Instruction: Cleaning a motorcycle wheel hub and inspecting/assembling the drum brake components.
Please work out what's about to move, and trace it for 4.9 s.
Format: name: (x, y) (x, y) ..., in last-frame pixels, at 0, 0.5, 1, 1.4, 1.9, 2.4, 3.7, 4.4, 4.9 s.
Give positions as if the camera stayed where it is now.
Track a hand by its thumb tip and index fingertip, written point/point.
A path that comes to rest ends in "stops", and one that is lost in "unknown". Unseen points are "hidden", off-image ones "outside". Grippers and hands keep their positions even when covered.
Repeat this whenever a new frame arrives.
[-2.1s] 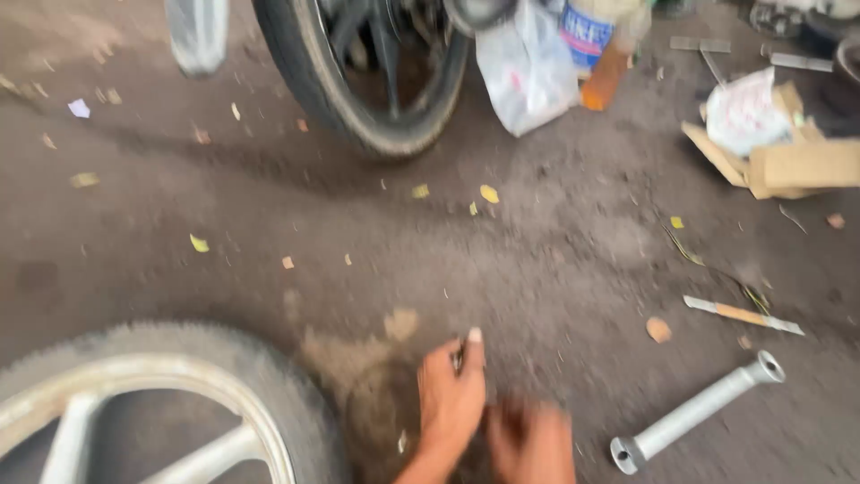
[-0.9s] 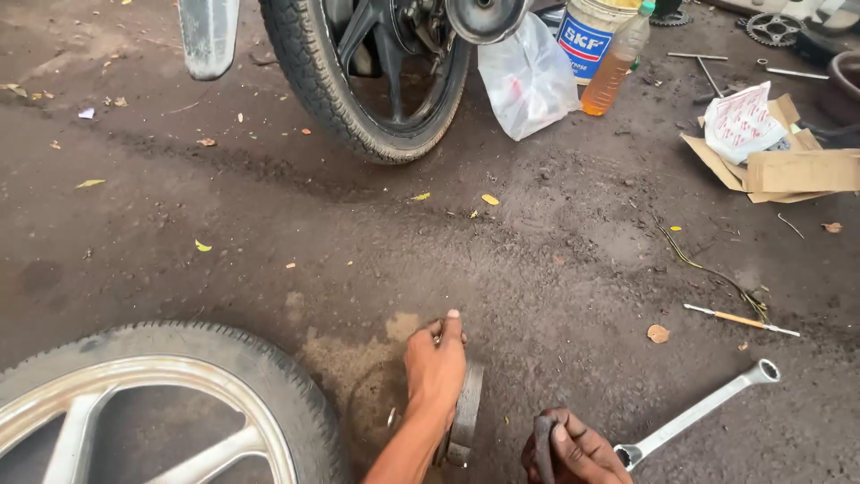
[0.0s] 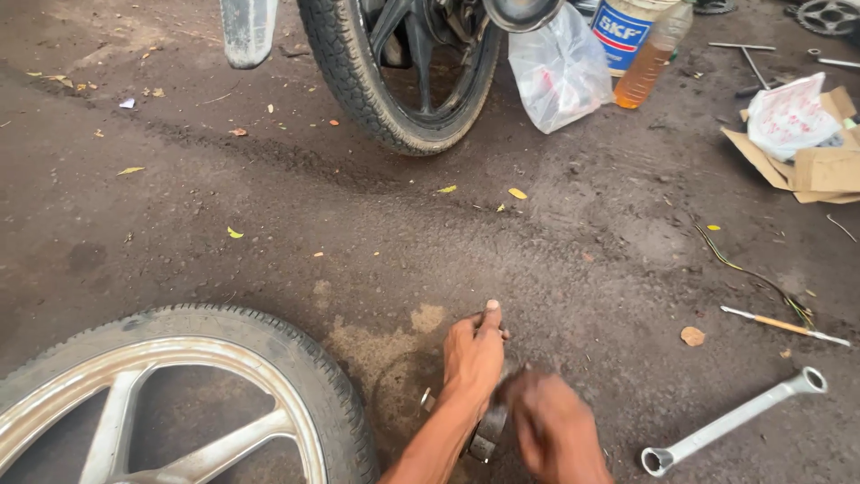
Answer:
round metal drum brake panel with shoes: (486, 410) (480, 409) (486, 380) (471, 376) (492, 367) (482, 383) (478, 376) (486, 373) (479, 407)
small dark piece of sandpaper: (512, 387) (506, 395) (490, 386) (499, 353) (486, 398) (500, 368) (492, 369) (486, 388) (495, 390)
left hand: (493, 304)/(503, 341) (495, 301)/(502, 328) (493, 290)/(499, 320) (491, 279)/(499, 310) (487, 275)/(491, 303) (487, 274)/(492, 306) (486, 278)/(486, 306) (484, 285)/(482, 312) (481, 284)/(482, 309)
right hand: (517, 409)/(510, 401) (518, 414)/(505, 407) (511, 420)/(501, 417) (514, 411)/(496, 397) (511, 414)/(492, 404) (510, 403)/(490, 395) (515, 415)/(485, 398) (510, 431)/(482, 413) (520, 424)/(497, 404)

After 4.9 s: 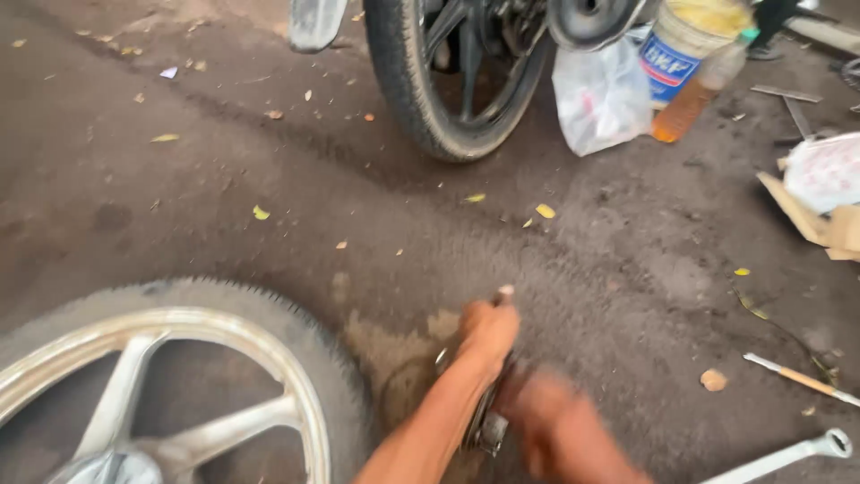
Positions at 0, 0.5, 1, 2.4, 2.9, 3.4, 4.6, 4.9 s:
round metal drum brake panel with shoes: (490, 397) (492, 377) (492, 369) (497, 386) (492, 393) (494, 390) (514, 403) (511, 414)
small dark piece of sandpaper: (512, 382) (520, 351) (525, 332) (524, 366) (515, 374) (531, 370) (533, 415) (539, 386)
left hand: (508, 275)/(504, 300) (505, 268)/(505, 299) (504, 265)/(513, 300) (518, 282)/(522, 320) (513, 284)/(517, 325) (515, 294)/(516, 333) (508, 351)/(506, 371) (502, 345)/(499, 374)
right hand: (534, 419)/(513, 396) (529, 390)/(510, 370) (534, 366)/(519, 356) (537, 379)/(529, 369) (530, 393)/(518, 382) (535, 383)/(533, 372) (532, 380)/(524, 365) (534, 380)/(528, 366)

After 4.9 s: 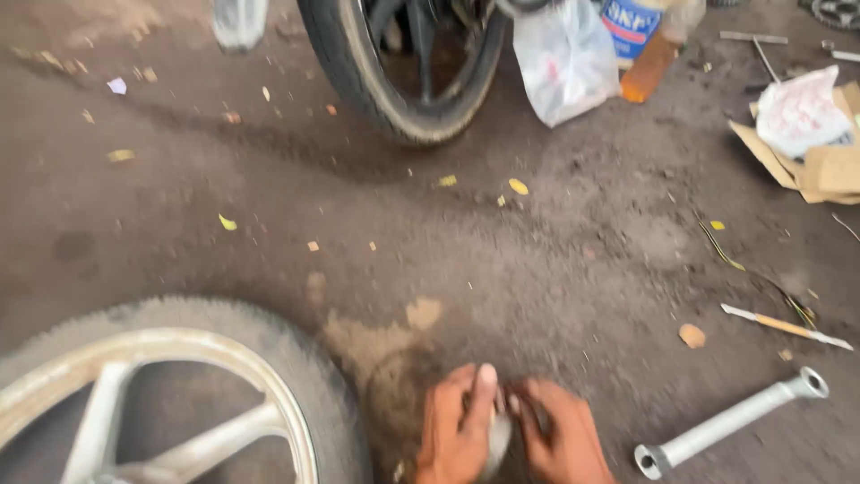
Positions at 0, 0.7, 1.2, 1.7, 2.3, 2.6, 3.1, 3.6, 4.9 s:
round metal drum brake panel with shoes: (492, 438) (497, 435) (505, 441) (493, 446) (475, 438) (486, 428) (487, 413) (483, 404) (472, 396)
small dark piece of sandpaper: (520, 403) (527, 417) (528, 417) (518, 417) (508, 425) (509, 439) (510, 392) (490, 440) (492, 388)
left hand: (475, 367)/(477, 397) (482, 367)/(485, 405) (484, 376)/(486, 396) (471, 380)/(473, 398) (474, 376)/(479, 406) (479, 342)/(487, 378) (486, 294)/(488, 321) (479, 305)/(482, 328) (467, 284)/(484, 317)
right hand: (514, 397)/(507, 384) (520, 421)/(520, 416) (527, 425)/(522, 412) (506, 406)/(505, 394) (517, 395)/(513, 385) (514, 398)/(515, 380) (512, 392)/(503, 367) (506, 373)/(503, 359) (491, 413)/(487, 410)

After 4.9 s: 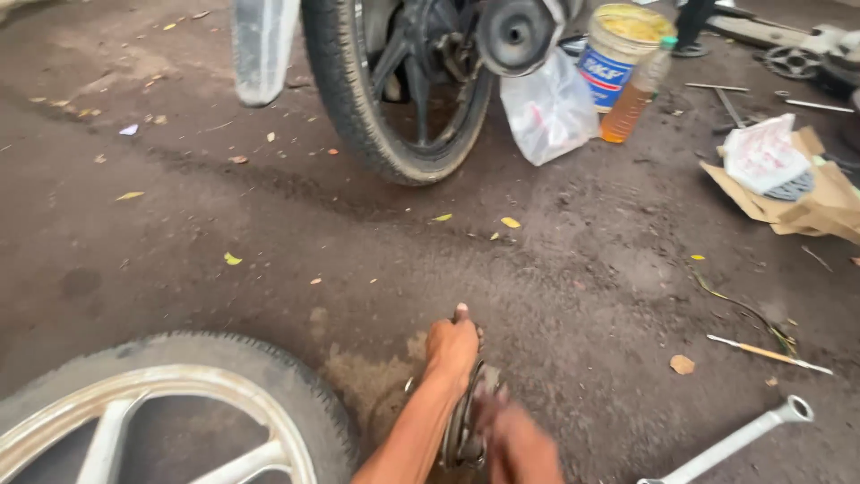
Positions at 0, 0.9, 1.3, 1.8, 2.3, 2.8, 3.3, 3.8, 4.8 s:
round metal drum brake panel with shoes: (470, 410) (473, 374) (473, 367) (480, 476) (526, 424) (554, 415) (556, 407) (569, 421) (583, 410)
small dark piece of sandpaper: (489, 401) (512, 416) (488, 400) (516, 456) (591, 427) (598, 431) (606, 425) (586, 435) (615, 416)
left hand: (463, 303)/(480, 334) (440, 299)/(429, 293) (431, 344)/(430, 354) (493, 448)/(473, 381) (539, 430)/(522, 387) (585, 443)/(557, 407) (594, 405)/(557, 378) (614, 419)/(582, 403) (620, 385)/(580, 376)
right hand: (489, 424)/(485, 421) (509, 429)/(510, 420) (483, 410)/(482, 393) (527, 450)/(510, 437) (591, 437)/(592, 429) (603, 435)/(603, 428) (596, 432)/(599, 422) (589, 440)/(592, 425) (610, 450)/(605, 433)

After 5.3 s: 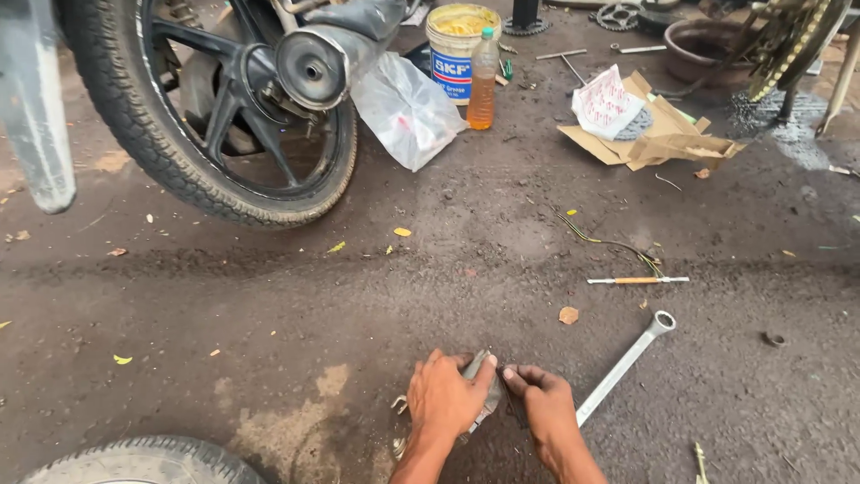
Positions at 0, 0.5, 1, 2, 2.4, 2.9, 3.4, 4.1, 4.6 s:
round metal drum brake panel with shoes: (476, 393) (471, 385) (467, 372) (469, 373) (469, 362) stops
small dark piece of sandpaper: (512, 375) (506, 391) (504, 382) (507, 404) (515, 377) (514, 386) (519, 393) (508, 399) (517, 401)
left hand: (492, 361)/(463, 361) (489, 359)/(461, 360) (483, 351)/(458, 348) (486, 361)/(466, 354) (488, 351)/(468, 340) (488, 344)/(468, 337) (489, 351)/(469, 345) (487, 339)/(467, 337) (488, 347)/(467, 344)
right hand: (506, 376)/(503, 374) (515, 402)/(509, 379) (517, 398)/(506, 371) (502, 386)/(505, 388) (501, 372)/(507, 387) (500, 376)/(504, 389) (505, 387)/(507, 394) (504, 372)/(504, 381) (503, 380)/(509, 388)

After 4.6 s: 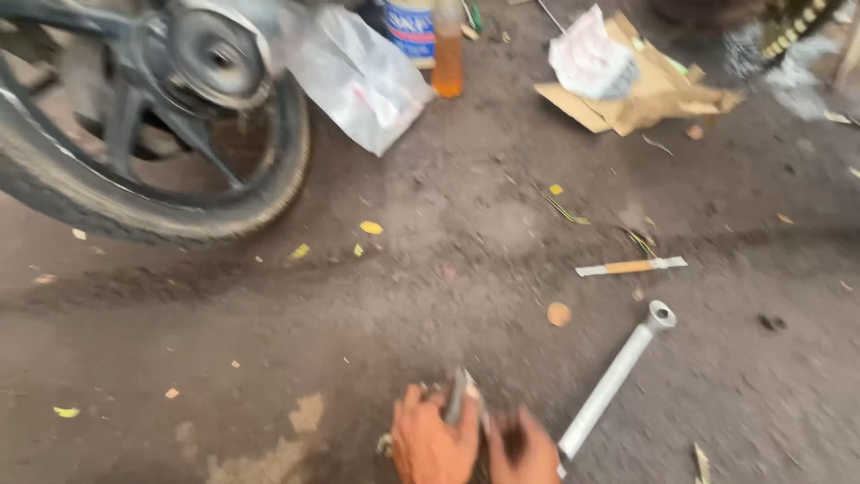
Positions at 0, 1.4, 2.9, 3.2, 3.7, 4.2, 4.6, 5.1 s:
round metal drum brake panel with shoes: (457, 410) (457, 414) (450, 424) (453, 422) (458, 428) outside outside outside
small dark piece of sandpaper: (511, 438) (509, 421) (490, 410) (485, 397) (491, 402) (482, 451) outside outside
left hand: (474, 394)/(450, 384) (467, 411)/(447, 388) (467, 418)/(447, 399) (466, 424)/(445, 405) (471, 427)/(449, 404) outside/(420, 446) outside/(450, 483) outside/(460, 465)
right hand: (494, 415)/(501, 422) (485, 400)/(489, 408) (497, 416)/(485, 400) (496, 413)/(481, 394) (505, 421)/(483, 397) (486, 461)/(467, 441) outside outside

